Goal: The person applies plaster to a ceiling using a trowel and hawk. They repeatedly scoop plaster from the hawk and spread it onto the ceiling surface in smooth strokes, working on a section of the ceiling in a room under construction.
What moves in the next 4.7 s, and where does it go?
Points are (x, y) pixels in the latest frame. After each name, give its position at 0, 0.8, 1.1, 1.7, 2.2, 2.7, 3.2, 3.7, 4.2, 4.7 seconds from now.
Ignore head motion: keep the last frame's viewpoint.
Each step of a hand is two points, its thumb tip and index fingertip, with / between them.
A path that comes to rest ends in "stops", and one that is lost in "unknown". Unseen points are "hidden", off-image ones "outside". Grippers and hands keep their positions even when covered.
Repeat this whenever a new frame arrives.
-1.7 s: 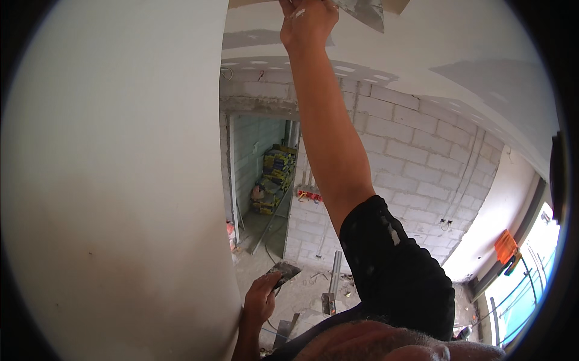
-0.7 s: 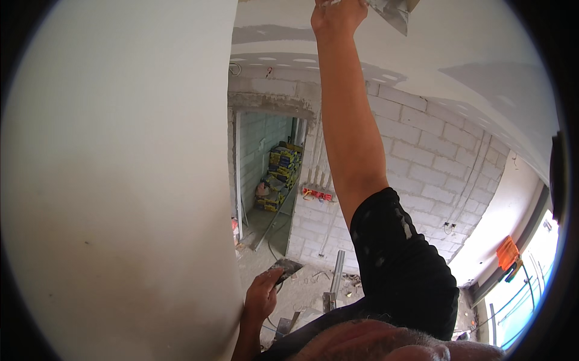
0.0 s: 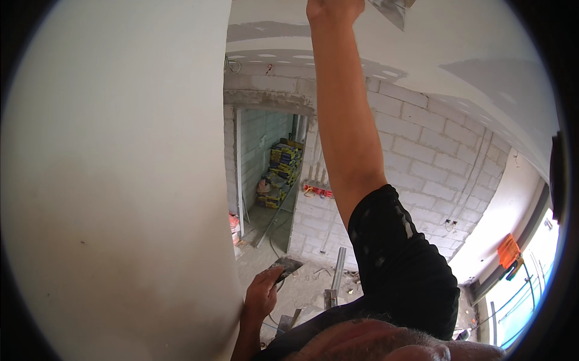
wide putty knife with yellow handle: (391, 11) (392, 7) (394, 8) (393, 8) (374, 8) (341, 6) (374, 3) (390, 7) (393, 8) (377, 8)

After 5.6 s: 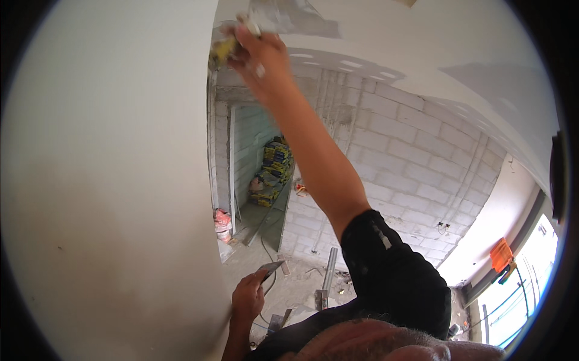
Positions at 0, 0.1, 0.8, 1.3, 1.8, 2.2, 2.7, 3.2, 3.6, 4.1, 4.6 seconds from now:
wide putty knife with yellow handle: (276, 18) (298, 52) (296, 256) (308, 231) (279, 262) (348, 169) (347, 50) (369, 12) (378, 18) (384, 22) (385, 19)
flat rectangular metal plaster blade (hawk): (271, 268) (269, 267) (272, 261) (252, 250) stops
left hand: (259, 286)/(263, 271) (261, 284)/(263, 271) (256, 258)/(257, 252) (244, 260)/(240, 249) (248, 268)/(242, 252) (252, 271)/(252, 256) (250, 270)/(250, 257) unknown
right hand: (242, 29)/(235, 29) (280, 76)/(269, 70) (305, 251)/(309, 269) (321, 249)/(316, 238) (304, 271)/(290, 260) (329, 193)/(327, 182) (305, 43)/(292, 40) outside outside outside outside

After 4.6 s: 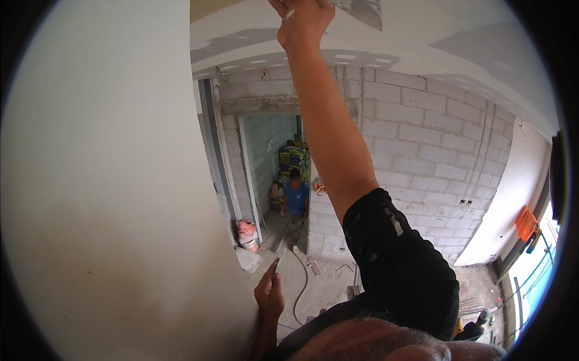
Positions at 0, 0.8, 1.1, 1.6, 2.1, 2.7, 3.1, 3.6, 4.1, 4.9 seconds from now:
wide putty knife with yellow handle: (360, 10) (363, 11) (347, 9) (336, 3) outside outside (363, 1) (355, 4) (330, 8) (271, 17)
flat rectangular metal plaster blade (hawk): (280, 255) (279, 257) (279, 258) (278, 259) (278, 263) (277, 267) (276, 269) (275, 271) (273, 272) (272, 274)
left hand: (277, 276)/(275, 262) (279, 276)/(276, 263) (278, 276)/(276, 263) (278, 278)/(276, 266) (277, 279)/(277, 267) (276, 281)/(276, 269) (275, 282)/(275, 270) (274, 284)/(273, 273) (273, 285)/(272, 273) (270, 288)/(270, 276)
right hand: outside outside outside outside outside outside outside outside outside (207, 4)/(202, 14)

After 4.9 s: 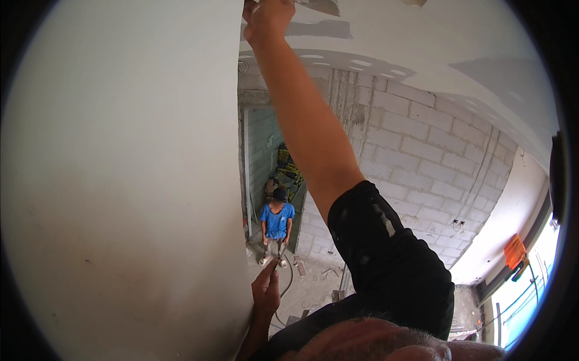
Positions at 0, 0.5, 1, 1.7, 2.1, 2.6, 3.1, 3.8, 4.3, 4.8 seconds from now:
wide putty knife with yellow handle: (320, 6) (380, 1) (402, 2) (410, 9) (397, 6) (369, 3) (375, 114) (360, 214) (352, 234) (353, 239)
flat rectangular metal plaster blade (hawk): (278, 259) (274, 260) (285, 245) (297, 238) (296, 239) (294, 241) (290, 246) stops
left hand: (275, 273)/(276, 261) (272, 275)/(272, 262) (282, 259)/(282, 247) (297, 249)/(297, 236) (296, 249)/(295, 236) (293, 251)/(292, 238) (291, 252)/(291, 241) (287, 260)/(286, 253) (286, 258)/(284, 250) (288, 256)/(282, 249)
right hand: outside outside outside outside outside outside (288, 16)/(277, 24) (353, 228)/(352, 228) (347, 248)/(346, 248) (354, 251)/(350, 253)

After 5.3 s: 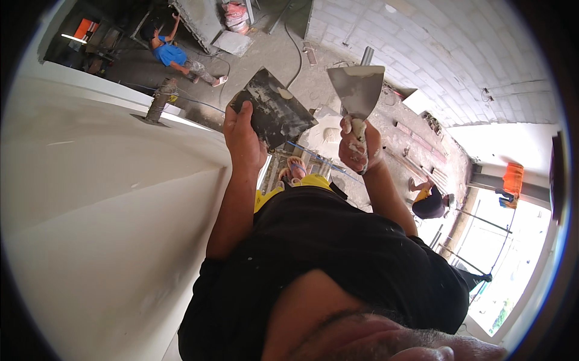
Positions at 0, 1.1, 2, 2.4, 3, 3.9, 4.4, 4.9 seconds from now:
wide putty knife with yellow handle: (357, 99) (346, 150) (412, 209) (358, 184) (387, 130) (375, 152) (356, 149) (358, 166)
flat rectangular metal plaster blade (hawk): (273, 108) (233, 103) (238, 103) (260, 99) (259, 99) (262, 96) (237, 90) (234, 87)
left hand: (247, 102)/(249, 95) (219, 87)/(226, 80) (224, 82)/(230, 78) (237, 87)/(239, 79) (238, 89)/(240, 82) (236, 83)/(242, 78) (224, 73)/(229, 69) (223, 71)/(229, 69)
right hand: (357, 114)/(347, 128) (348, 156)/(339, 169) (405, 207)/(399, 212) (358, 188)/(355, 194) (375, 134)/(376, 143) (370, 152)/(366, 158) (351, 157)/(351, 163) (353, 173)/(353, 179)

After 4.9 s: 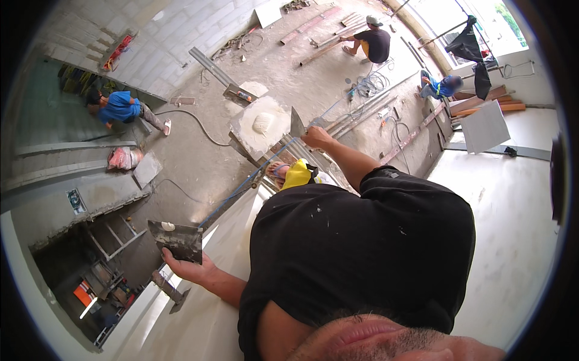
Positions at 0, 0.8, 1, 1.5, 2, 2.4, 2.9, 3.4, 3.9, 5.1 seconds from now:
wide putty knife with yellow handle: (298, 127) (305, 133) (305, 133) (305, 134) (305, 136) (305, 135) (305, 135) (305, 136) (286, 121) (273, 123)
right hand: (302, 137)/(308, 137) (309, 140)/(316, 142) (309, 142)/(316, 143) (309, 142)/(316, 144) (310, 143)/(317, 145) (310, 143)/(317, 145) (310, 143)/(316, 145) (310, 145)/(315, 147) (290, 131)/(291, 137) (271, 132)/(271, 137)

